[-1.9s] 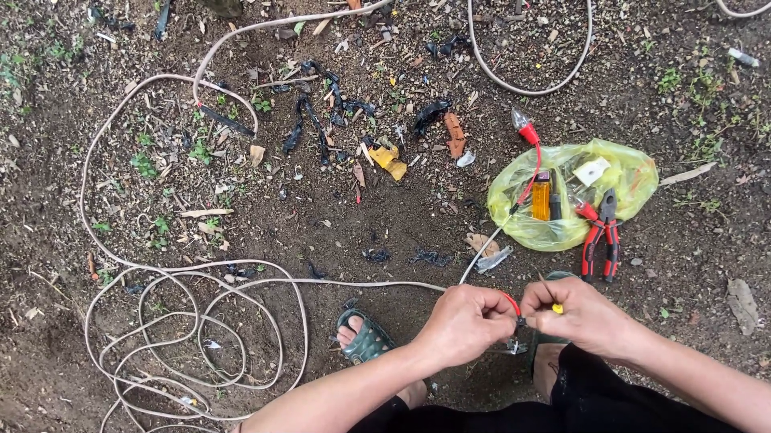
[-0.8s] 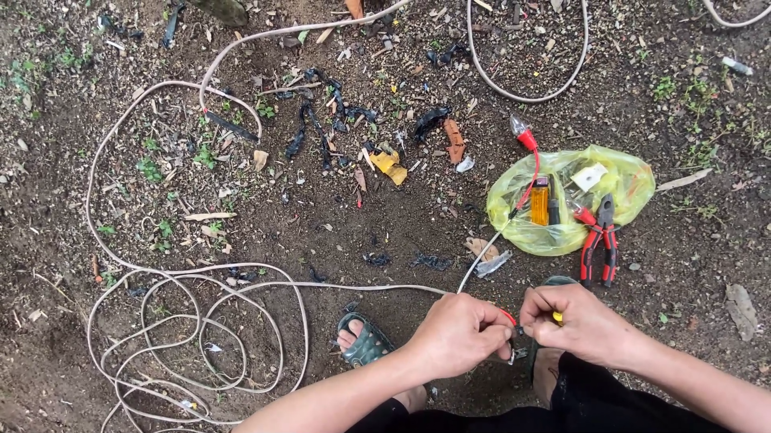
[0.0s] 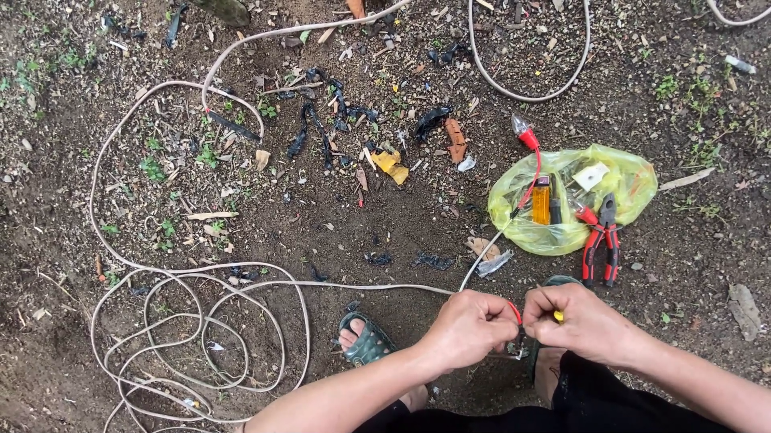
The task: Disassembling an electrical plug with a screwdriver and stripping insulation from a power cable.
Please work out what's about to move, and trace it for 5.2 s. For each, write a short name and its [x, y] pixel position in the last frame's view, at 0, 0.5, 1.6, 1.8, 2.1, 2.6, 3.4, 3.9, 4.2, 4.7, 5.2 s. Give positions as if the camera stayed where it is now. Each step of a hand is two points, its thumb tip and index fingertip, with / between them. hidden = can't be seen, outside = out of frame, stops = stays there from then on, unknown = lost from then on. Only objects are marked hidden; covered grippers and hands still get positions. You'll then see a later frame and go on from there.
yellow and red screwdriver: [559, 315] [561, 315] [557, 305] [569, 302] [579, 303] [570, 304] [564, 307] [572, 307] [573, 309] [579, 313] [597, 285]
piece of black electrical tape: hidden hidden [524, 323] [523, 316] [527, 303] [527, 308] [525, 310] [533, 303] [534, 302] [538, 304] [559, 263]
left hand: [509, 333]/[510, 342] [521, 328]/[520, 333] [518, 321]/[510, 332] [518, 314]/[518, 321] [524, 305]/[525, 314] [522, 312]/[529, 317] [513, 314]/[516, 322] [516, 307]/[518, 313] [518, 306]/[523, 310] [519, 301]/[523, 281] [514, 302]/[513, 304]
right hand: [531, 330]/[539, 335] [531, 328]/[538, 332] [530, 323]/[536, 326] [530, 306]/[535, 319] [529, 315]/[533, 309] [531, 306]/[537, 318] [525, 307]/[529, 315] [533, 294]/[538, 301] [534, 292]/[539, 300] [539, 298]/[544, 304] [567, 260]/[566, 263]

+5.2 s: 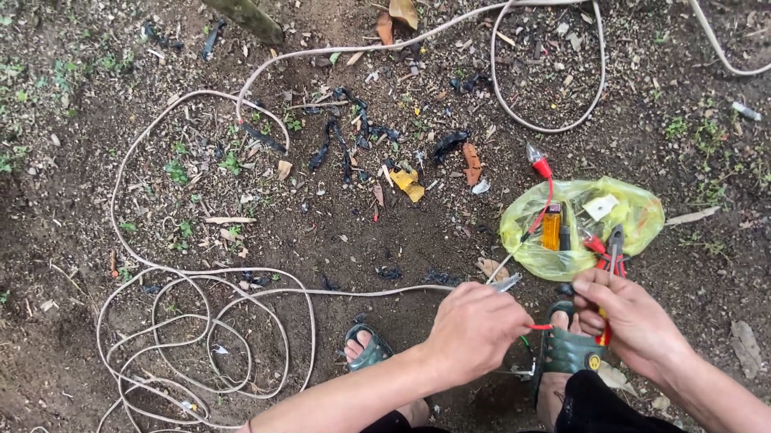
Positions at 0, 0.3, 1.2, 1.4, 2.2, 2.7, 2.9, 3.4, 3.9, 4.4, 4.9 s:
yellow and red screwdriver: [604, 313] [630, 289] [489, 121] [490, 165] [459, 266] [480, 289] [488, 290] [483, 307] [478, 318] [485, 297] [509, 277]
long beige power cable: [367, 295] [365, 295] [220, 332] [231, 315] [231, 304] [241, 303] [247, 298] [237, 304] [237, 308] [245, 310] [253, 303]
short white lead with red alligator clip: [525, 237] [526, 237] [460, 212] [442, 204] [436, 205] [478, 215] [477, 221] [469, 229] [448, 226] [449, 234] [460, 225]
piece of black electrical tape: [566, 289] [583, 275] [470, 182] [429, 148] hidden hidden hidden hidden hidden hidden hidden
left hand: [524, 324]/[522, 325] [497, 300]/[498, 300] [382, 210]/[394, 198] [377, 238]/[390, 228] [317, 242]/[330, 224] [377, 296]/[378, 272] [390, 310]/[395, 292] [377, 302]/[388, 294] [376, 306]/[384, 302] [393, 284]/[403, 291] [386, 286]/[401, 281]
right hand: [574, 287]/[573, 290] [595, 274]/[589, 268] [427, 108]/[436, 108] [430, 161]/[426, 141] [407, 282]/[401, 263] [432, 288]/[421, 277] [439, 288]/[432, 272] [428, 288]/[425, 276] [425, 299]/[424, 286] [434, 291]/[428, 278] [451, 270]/[451, 263]

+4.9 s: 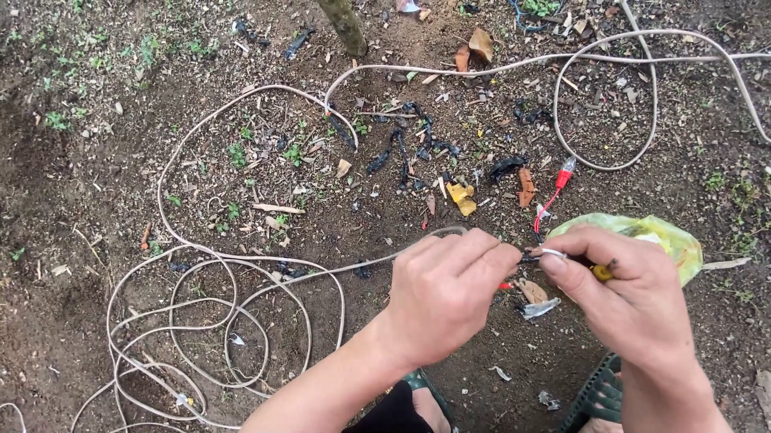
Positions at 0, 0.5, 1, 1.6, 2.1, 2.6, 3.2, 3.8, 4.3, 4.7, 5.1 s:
yellow and red screwdriver: [602, 272] [608, 242] [606, 292] [585, 277] [585, 251] [587, 250] [566, 267] [569, 267] [604, 259] [602, 263] [587, 268]
long beige power cable: [349, 267] [350, 269] [346, 281] [351, 279] [353, 285] [355, 271] [352, 287] [357, 288] [352, 245] [358, 253] [357, 252]
short white lead with red alligator clip: [537, 229] [540, 228] [530, 225] [533, 209] [539, 214] [538, 216] [591, 218] [623, 214] [626, 171] [685, 84] [666, 74]
left hand: [502, 258]/[514, 256] [495, 258]/[507, 260] [490, 250]/[489, 265] [487, 242]/[488, 263] [491, 249]/[496, 232] [487, 246]/[491, 243] [494, 250]/[488, 253] [506, 265]/[517, 279] [503, 274]/[502, 265] [513, 269]/[519, 255] [509, 266]/[505, 260]
right hand: [542, 261]/[540, 257] [538, 249]/[538, 220] [537, 253]/[535, 244] [537, 229]/[541, 213] [553, 214]/[553, 210] [550, 210]/[552, 202] [504, 255]/[505, 238] [514, 249]/[519, 250] [553, 256]/[544, 243] [547, 254]/[550, 247] [524, 264]/[533, 251]

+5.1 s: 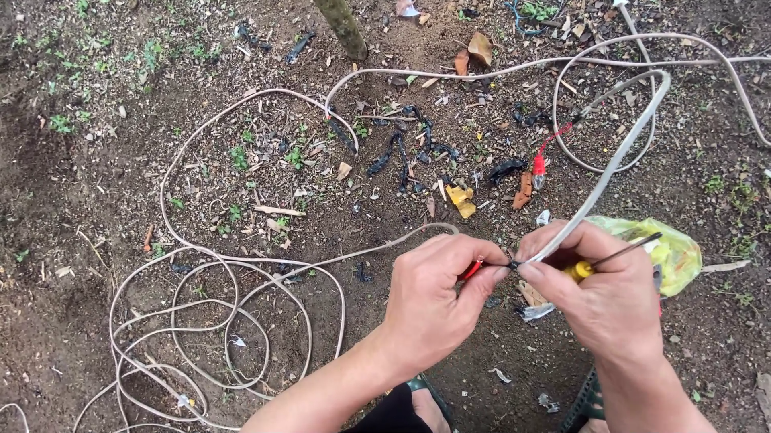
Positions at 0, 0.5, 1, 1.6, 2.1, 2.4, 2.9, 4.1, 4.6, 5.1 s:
yellow and red screwdriver: [583, 269] [581, 262] [583, 262] [597, 254] [574, 279] [574, 277] [565, 271] [546, 257] [545, 260] [557, 252]
short white lead with red alligator clip: [659, 78] [638, 76] [659, 70] [546, 84] [471, 102] [469, 102] [444, 134] [425, 156] [421, 157] [420, 162]
left hand: [505, 268]/[502, 262] [519, 277]/[514, 269] [498, 260]/[511, 254] [498, 253]/[500, 255] [505, 246]/[503, 246] [509, 245]/[508, 244] [519, 241]/[507, 250] [497, 232]/[496, 240] [493, 233]/[495, 236] [496, 227]/[499, 228]
right hand: [521, 266]/[530, 253] [528, 252]/[535, 246] [530, 261]/[536, 251] [533, 242]/[539, 228] [516, 249]/[520, 241] [521, 244]/[524, 237] [531, 240]/[525, 236] [518, 223]/[508, 226] stops

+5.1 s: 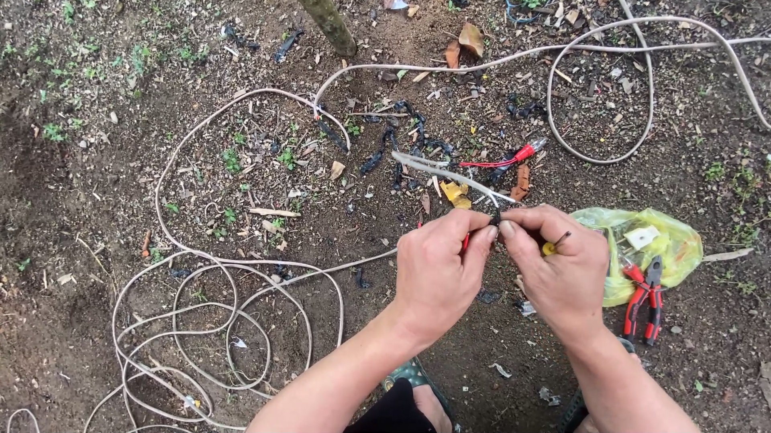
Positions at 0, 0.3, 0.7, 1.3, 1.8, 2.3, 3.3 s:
short white lead with red alligator clip: [407, 161] [410, 148] [405, 167] [416, 134] [426, 123] [429, 120] [466, 102]
left hand: [485, 226]/[488, 227] [485, 227]/[492, 227] [493, 230]/[494, 234] [488, 239]/[496, 196] [491, 247]/[504, 194] [499, 252]/[508, 202] [497, 277]/[513, 206]
right hand: [506, 219]/[498, 219] [509, 222]/[499, 221] [516, 220]/[510, 226] [498, 229]/[495, 221] [515, 224]/[507, 235] [510, 229]/[506, 240] [506, 263]/[505, 252]

